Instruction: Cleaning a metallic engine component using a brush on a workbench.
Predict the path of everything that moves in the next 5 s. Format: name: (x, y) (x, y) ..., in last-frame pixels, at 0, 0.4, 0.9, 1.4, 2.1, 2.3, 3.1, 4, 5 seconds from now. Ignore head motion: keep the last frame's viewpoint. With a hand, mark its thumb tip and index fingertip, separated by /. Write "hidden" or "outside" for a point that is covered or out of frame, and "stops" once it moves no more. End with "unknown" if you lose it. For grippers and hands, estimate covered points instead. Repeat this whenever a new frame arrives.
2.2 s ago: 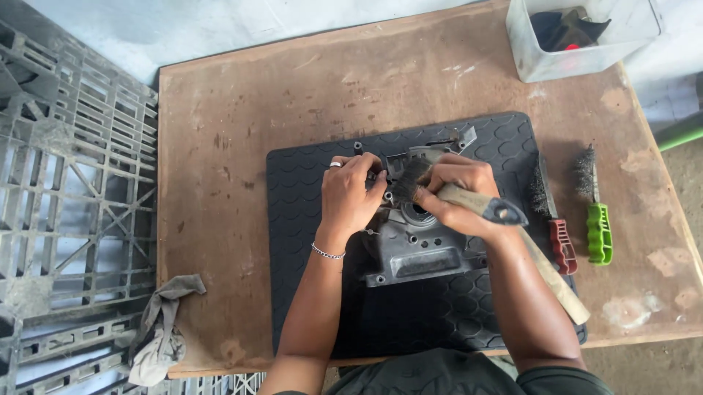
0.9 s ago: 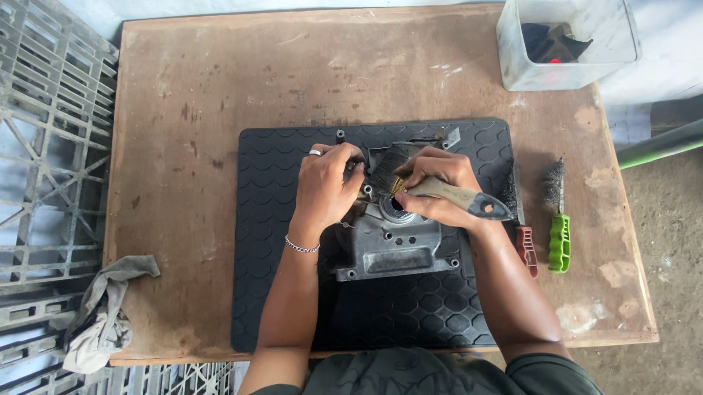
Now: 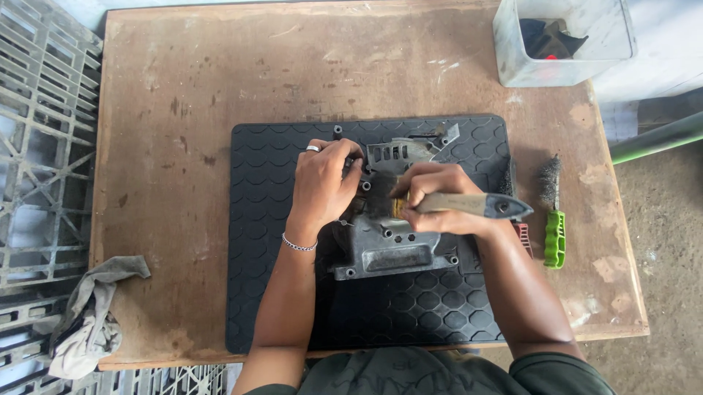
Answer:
wooden-handled paintbrush: (442, 203) (442, 187) (440, 173) (443, 173) (447, 176) (449, 174) (457, 183) (427, 208) (424, 196)
left hand: (360, 162)/(360, 159) (358, 161)/(360, 158) (357, 161)/(359, 158) (340, 154)/(351, 136) (322, 133)/(335, 123) (321, 137)/(335, 128) (348, 146)/(350, 148) (362, 148)/(357, 147) (361, 149)/(355, 147)
right hand: (402, 216)/(416, 212) (397, 198)/(414, 197) (398, 184)/(415, 184) (402, 183)/(418, 183) (410, 184)/(424, 186) (411, 182)/(425, 185) (415, 195)/(432, 196) (392, 227)/(401, 218) (393, 197)/(395, 190)

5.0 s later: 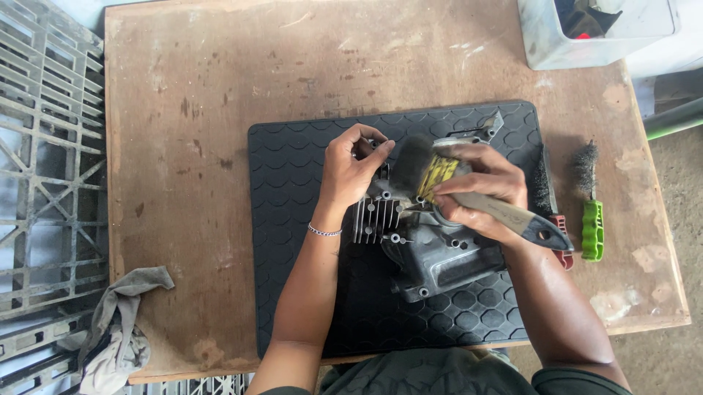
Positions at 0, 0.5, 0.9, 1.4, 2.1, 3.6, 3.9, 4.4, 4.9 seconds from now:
wooden-handled paintbrush: (475, 197) (479, 208) (477, 209) (483, 205) (480, 201) (480, 217) (485, 216) (483, 205) (480, 196)
left hand: (392, 145)/(384, 142) (392, 143)/(387, 141) (392, 144)/(386, 141) (386, 228)/(395, 166) (384, 242)/(390, 137) (390, 248)/(387, 133) stops
right hand: (438, 200)/(442, 192) (442, 223)/(445, 218) (435, 226)/(419, 191) (443, 221)/(433, 199) (442, 216)/(437, 201) (440, 230)/(436, 216) (447, 234)/(445, 222) (443, 221)/(442, 210) (435, 206)/(440, 190)

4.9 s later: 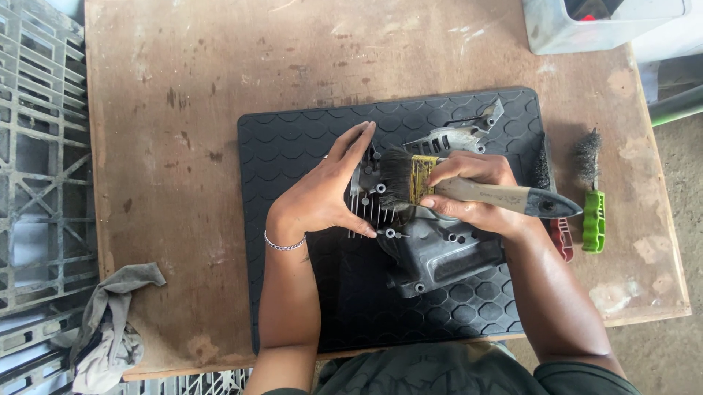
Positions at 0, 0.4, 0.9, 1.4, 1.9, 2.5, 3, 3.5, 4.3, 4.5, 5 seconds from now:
wooden-handled paintbrush: (470, 191) (477, 177) (465, 203) (472, 214) (478, 207) (474, 197) (466, 202) (468, 218) (469, 197) (464, 204) (472, 212)
right hand: (424, 202)/(428, 185) (432, 191)/(445, 167) (422, 212)/(431, 192) (427, 227)/(434, 212) (434, 225)/(441, 221) (429, 206)/(436, 189) (420, 206)/(432, 185) (431, 231)/(441, 227) (423, 199)/(436, 184) (422, 203)/(430, 196) (432, 222)/(442, 218)

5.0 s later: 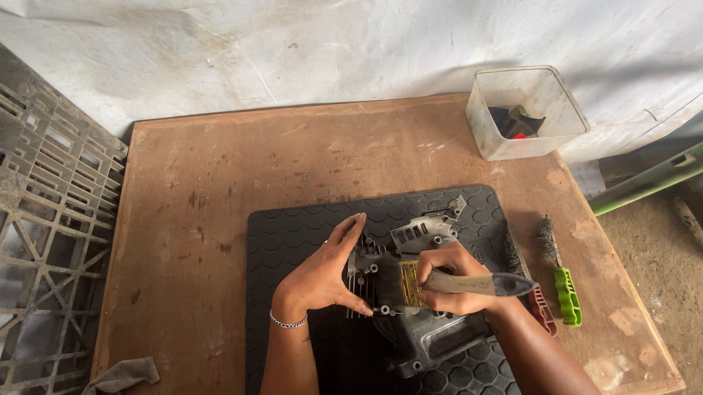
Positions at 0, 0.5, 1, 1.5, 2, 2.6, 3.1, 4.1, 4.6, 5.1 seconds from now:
wooden-handled paintbrush: (448, 283) (449, 272) (451, 257) (450, 285) (450, 276) (448, 262) (438, 274) (453, 284) (447, 277) (445, 258)
right hand: (416, 294)/(423, 290) (417, 289)/(423, 284) (420, 255)/(426, 245) (418, 292)/(424, 284) (418, 286)/(424, 287) (413, 260)/(418, 259) (405, 271)/(411, 264) (419, 297)/(427, 298) (415, 282)/(420, 285) (417, 264)/(426, 249)

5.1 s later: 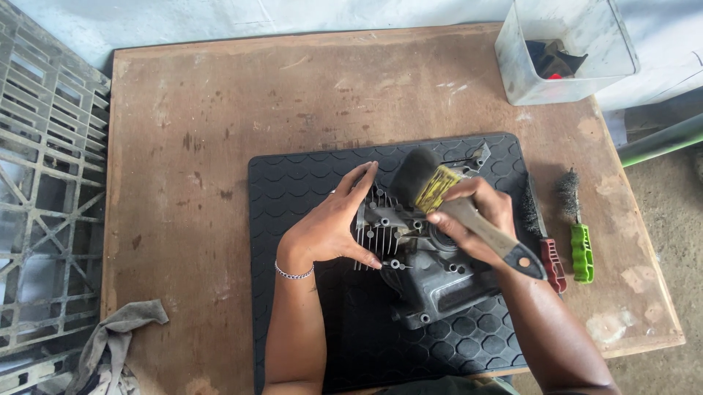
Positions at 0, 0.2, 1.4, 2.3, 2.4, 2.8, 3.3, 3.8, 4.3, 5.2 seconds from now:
wooden-handled paintbrush: (464, 211) (456, 227) (476, 236) (467, 231) (467, 231) (465, 229) (454, 236) (465, 246) (478, 245) (467, 230)
right hand: (432, 215)/(444, 200) (421, 226)/(429, 216) (446, 247)/(451, 251) (427, 243)/(426, 239) (426, 240)/(429, 237) (424, 233)/(429, 228) (420, 240)/(425, 234) (430, 255)/(436, 256) (464, 259)/(446, 261) (427, 236)/(432, 230)

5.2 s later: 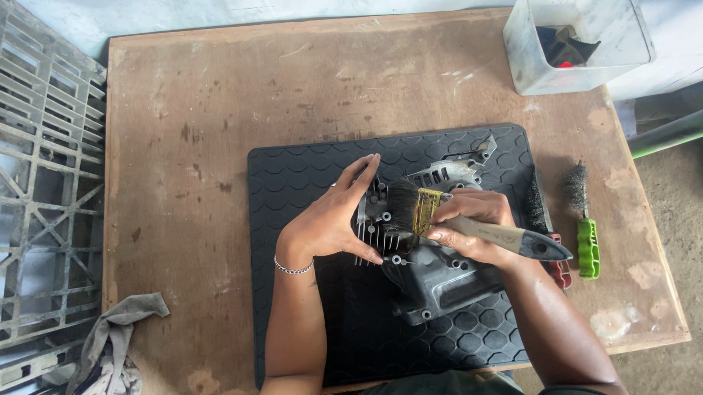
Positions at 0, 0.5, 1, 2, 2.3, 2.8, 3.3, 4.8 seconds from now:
wooden-handled paintbrush: (470, 227) (465, 216) (472, 231) (471, 220) (468, 215) (463, 211) (457, 208) (476, 223)
left hand: (386, 269)/(380, 155) (385, 269)/(380, 152) (381, 269)/(377, 153) (379, 270)/(380, 156) (381, 265)/(386, 162) (398, 269)/(379, 167) (364, 172)/(372, 169) (376, 171)/(378, 176)
right hand: (429, 232)/(434, 226) (427, 223)/(433, 207) (431, 242)/(444, 241) (434, 218)/(442, 229) (429, 210)/(435, 218) (419, 217)/(422, 200) (432, 221)/(424, 201) (447, 232)/(442, 216)

